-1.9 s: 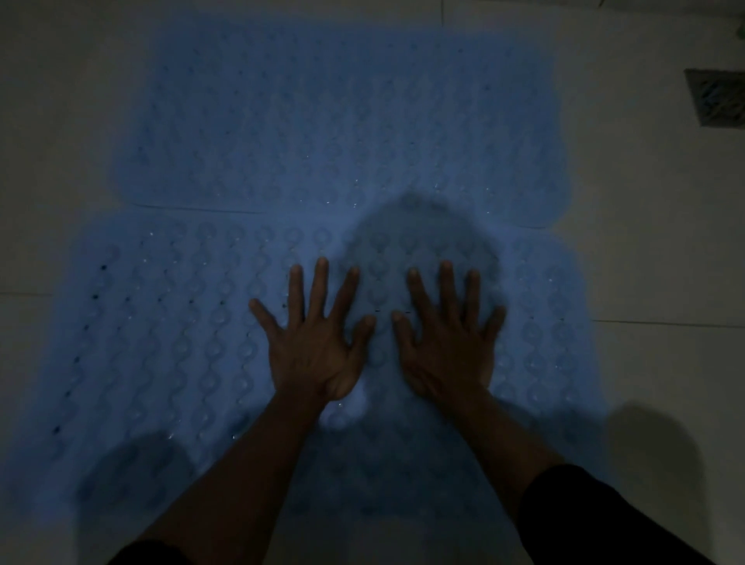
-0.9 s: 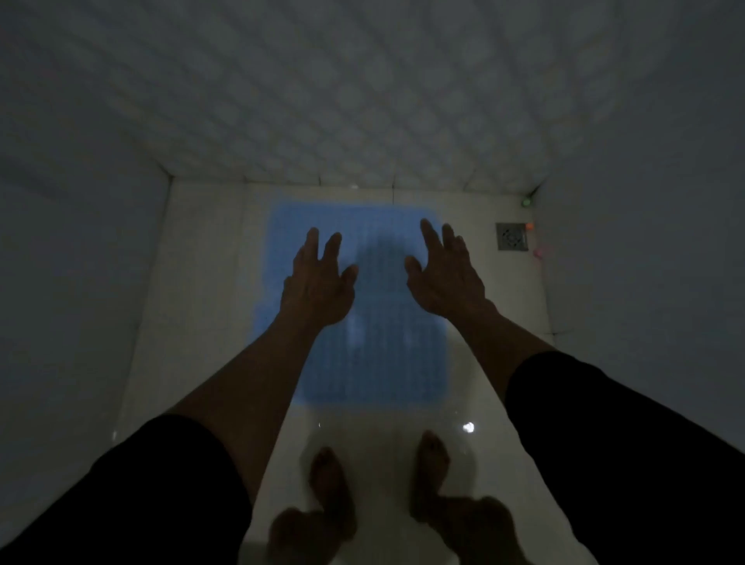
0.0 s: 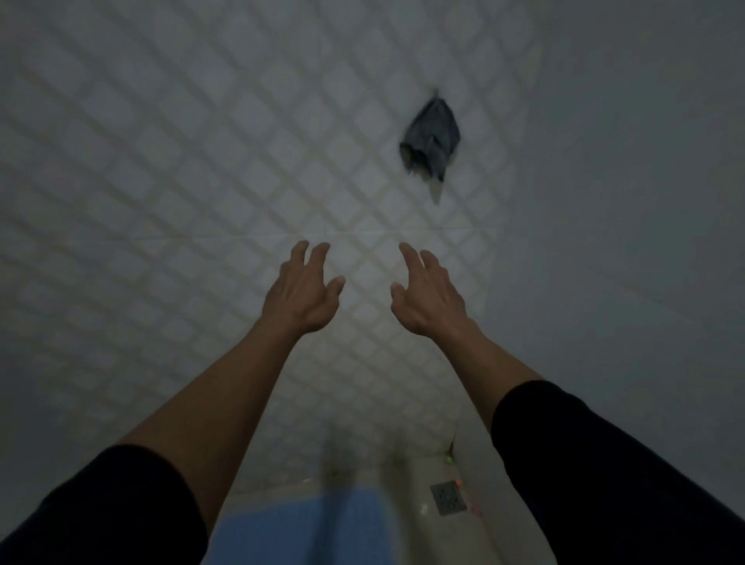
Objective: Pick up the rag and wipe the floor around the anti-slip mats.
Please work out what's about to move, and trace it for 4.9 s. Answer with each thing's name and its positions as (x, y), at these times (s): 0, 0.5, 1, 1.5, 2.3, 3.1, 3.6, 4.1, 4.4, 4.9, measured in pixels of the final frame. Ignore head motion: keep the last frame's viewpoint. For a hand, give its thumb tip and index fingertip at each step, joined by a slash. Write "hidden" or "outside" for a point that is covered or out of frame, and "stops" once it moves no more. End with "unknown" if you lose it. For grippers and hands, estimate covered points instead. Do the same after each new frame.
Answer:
gray-blue cloth rag: (431, 140) (431, 140) (431, 140) (431, 140) (436, 121) (451, 250) (460, 350) (428, 385) (420, 419) (414, 480)
left hand: (341, 275)/(322, 241) (490, 231)/(469, 203) (457, 196)/(440, 181) (427, 129)/(411, 123) (415, 106)/(412, 115) (456, 247)/(438, 245) (462, 350)/(443, 352) (421, 366)/(415, 381) (408, 401)/(404, 413) (406, 464)/(401, 467)
right hand: (396, 280)/(409, 239) (536, 218)/(541, 184) (498, 205)/(500, 183) (459, 150)/(464, 133) (459, 122)/(464, 117) (468, 229)/(467, 239) (480, 343)/(462, 326) (435, 367)/(435, 374) (426, 403)/(424, 403) (419, 469)/(417, 468)

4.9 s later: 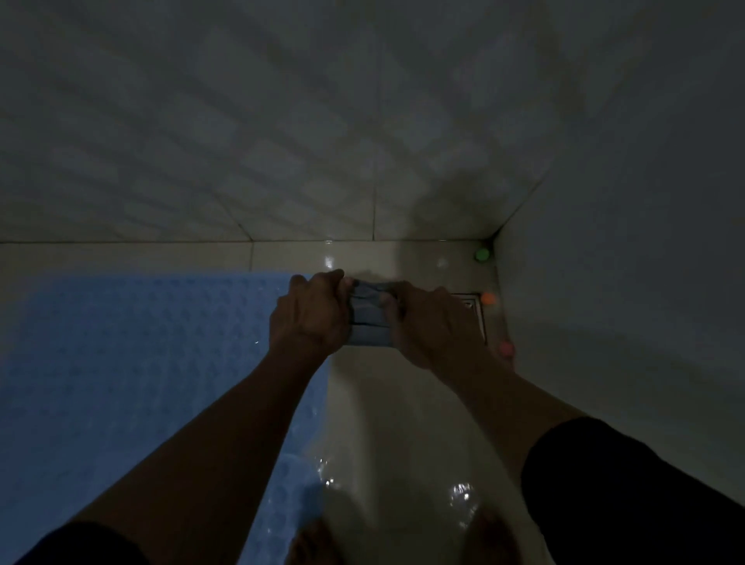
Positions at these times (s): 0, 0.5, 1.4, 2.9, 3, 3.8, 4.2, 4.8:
gray-blue cloth rag: (370, 313) (370, 277) (360, 266) (359, 409) (360, 419) (353, 541) outside outside
left hand: (351, 276)/(343, 275) (358, 262)/(355, 249) (354, 256)/(344, 241) (351, 404)/(336, 375) (352, 414)/(337, 385) (344, 536)/(326, 501) outside outside
right hand: (385, 297)/(388, 285) (382, 269)/(387, 250) (367, 261)/(376, 239) (362, 406)/(377, 370) (362, 418)/(379, 381) (358, 542)/(376, 495) outside outside

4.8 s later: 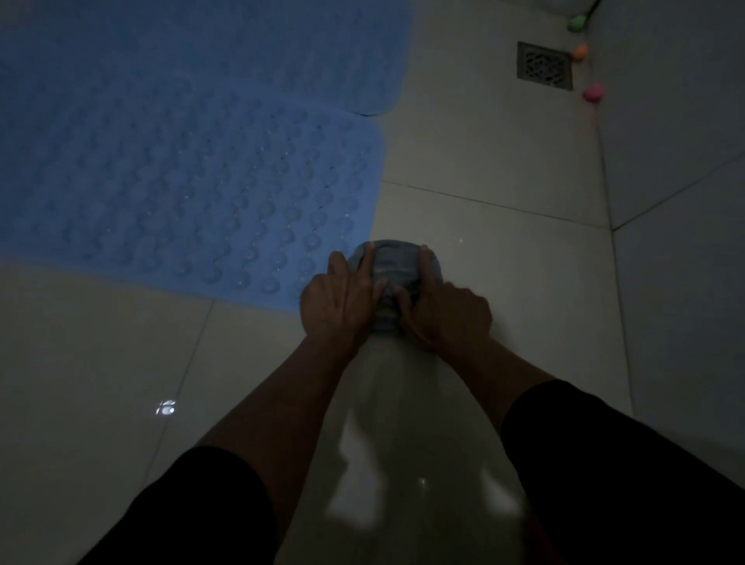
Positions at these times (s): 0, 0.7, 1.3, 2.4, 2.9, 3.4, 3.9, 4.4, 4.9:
gray-blue cloth rag: (395, 284) (336, 375) (253, 366) (49, 321) outside outside outside outside outside
left hand: (383, 276)/(366, 235) (328, 381)/(280, 346) (240, 371)/(186, 351) (39, 321)/outside outside outside outside outside outside
right hand: (397, 284)/(431, 239) (347, 374)/(358, 327) (259, 358)/(257, 311) (47, 310)/(17, 258) outside outside outside outside outside

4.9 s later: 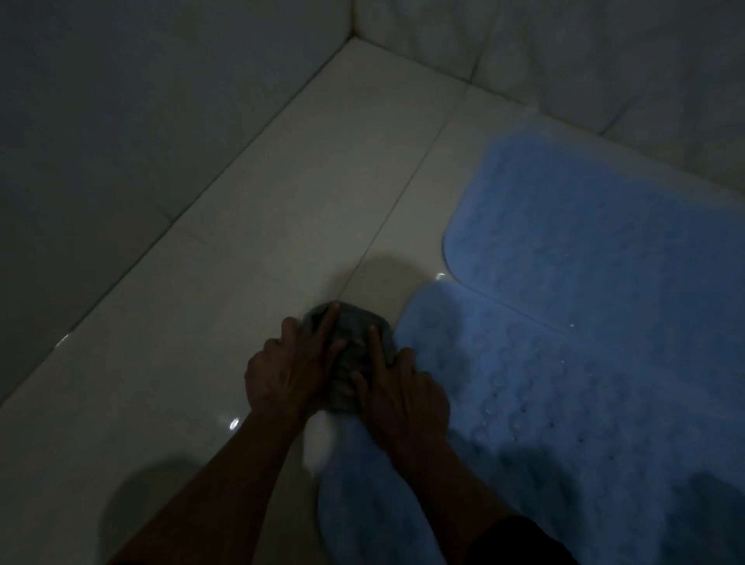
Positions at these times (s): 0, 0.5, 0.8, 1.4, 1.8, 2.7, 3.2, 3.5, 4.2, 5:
gray-blue cloth rag: (347, 354) (367, 324) (390, 290) (436, 216) (451, 182) (474, 130) (482, 113) (485, 112) (566, 138) (703, 190)
left hand: (341, 340)/(334, 299) (363, 311)/(357, 271) (391, 270)/(380, 237) (436, 201)/(423, 172) (448, 178)/(437, 140) (472, 119)/(460, 96) (475, 104)/(467, 78) (479, 98)/(465, 93) (560, 122)/(546, 116) (707, 175)/(685, 153)
right hand: (352, 377)/(371, 345) (375, 335)/(397, 296) (407, 332)/(414, 285) (446, 224)/(459, 202) (455, 189)/(467, 167) (485, 126)/(492, 112) (492, 110)/(503, 89) (496, 107)/(507, 85) (582, 130)/(587, 112) (726, 183)/(731, 164)

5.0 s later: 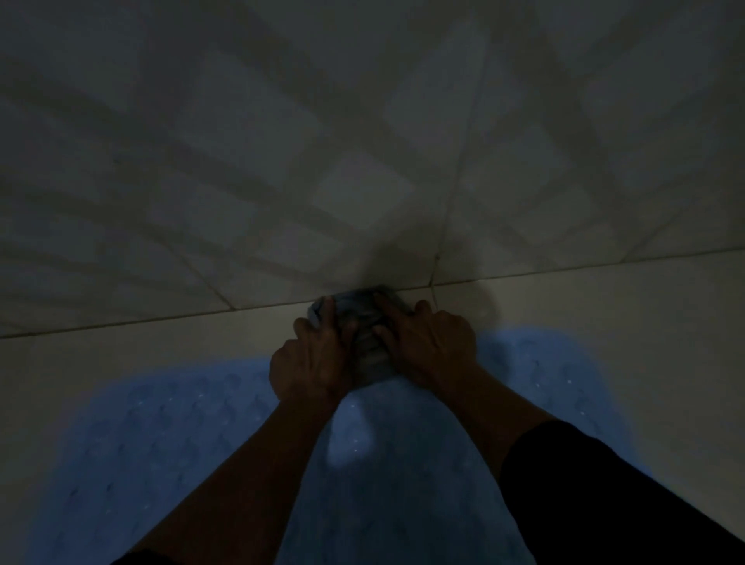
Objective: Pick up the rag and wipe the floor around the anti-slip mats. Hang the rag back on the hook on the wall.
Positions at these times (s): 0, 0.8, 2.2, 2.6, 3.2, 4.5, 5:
gray-blue cloth rag: (364, 333) (564, 302) (700, 411) outside (660, 263) hidden hidden
left hand: (354, 319)/(327, 291) (571, 301)/(524, 274) (668, 406)/(655, 372) (692, 424)/(661, 348) (643, 248)/(605, 246) unknown
right hand: (377, 320)/(377, 282) (586, 290)/(582, 256) (720, 394)/(720, 372) outside (698, 222)/(713, 198) unknown

